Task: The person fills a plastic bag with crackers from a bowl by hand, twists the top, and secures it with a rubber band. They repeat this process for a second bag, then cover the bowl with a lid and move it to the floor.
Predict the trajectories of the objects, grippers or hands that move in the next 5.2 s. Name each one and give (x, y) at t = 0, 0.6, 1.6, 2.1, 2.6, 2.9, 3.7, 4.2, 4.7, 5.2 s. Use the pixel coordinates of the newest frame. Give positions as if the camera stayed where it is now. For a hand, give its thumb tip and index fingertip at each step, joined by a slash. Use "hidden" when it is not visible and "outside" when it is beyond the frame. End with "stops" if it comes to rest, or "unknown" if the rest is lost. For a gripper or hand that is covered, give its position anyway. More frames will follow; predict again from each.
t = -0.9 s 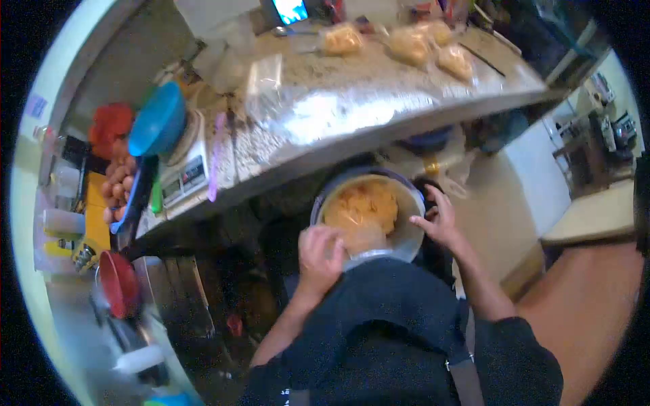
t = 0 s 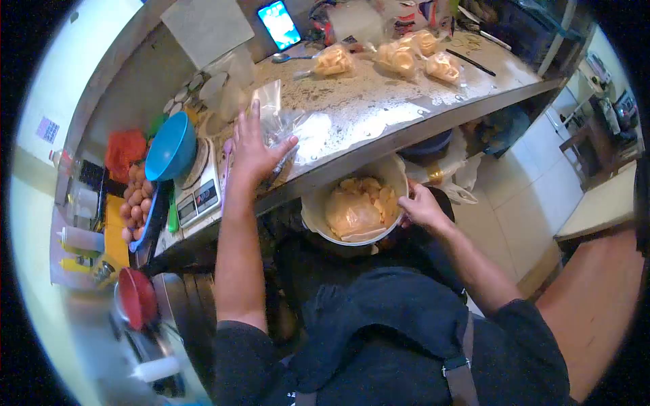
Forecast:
translucent plastic bowl of crackers: (355, 203) (359, 199) (366, 188) (364, 198) (362, 209) (345, 222) (380, 217) (537, 229) (508, 250) (495, 219)
round blue lid: (429, 144) (429, 144) (429, 144) (425, 144) (454, 160) (419, 204) (379, 227) (529, 216) (513, 231) (500, 212)
stack of empty clear plastic bags: (269, 110) (279, 97) (374, 226) (360, 204) (355, 210) (351, 209) hidden hidden hidden hidden
left hand: (291, 134)/(259, 101) (287, 103)/(261, 92) (368, 226)/(361, 221) (355, 201)/(343, 187) (326, 223)/(305, 209) (313, 224)/(317, 215) (336, 247)/(329, 240) (497, 228)/(481, 204) (494, 205)/(490, 190) (415, 141)/(414, 121)
right hand: (401, 196)/(399, 180) (391, 176)/(396, 169) (408, 189)/(403, 170) (433, 145)/(427, 154) (481, 179)/(478, 183) (463, 214)/(460, 211) (427, 223)/(432, 218) (576, 236)/(574, 225) (534, 241)/(537, 242) (498, 225)/(496, 227)

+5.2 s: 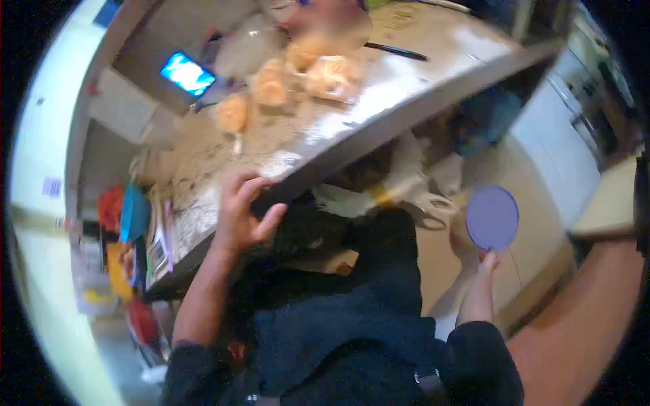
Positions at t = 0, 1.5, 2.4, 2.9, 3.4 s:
translucent plastic bowl of crackers: (485, 228) (446, 194) hidden hidden hidden
round blue lid: (493, 218) (468, 164) stops
white notepad with red clip: (122, 105) (122, 105) (122, 105) (117, 96) (236, 157)
left hand: (280, 204)/(272, 182) (348, 81)/(331, 18) (163, 149)/(166, 145) (172, 142)/(175, 142) (173, 145)/(180, 145)
right hand: (490, 234)/(487, 236) (400, 50)/(414, 35) (165, 119)/(176, 105) (116, 90)/(120, 77) (261, 87)/(267, 74)

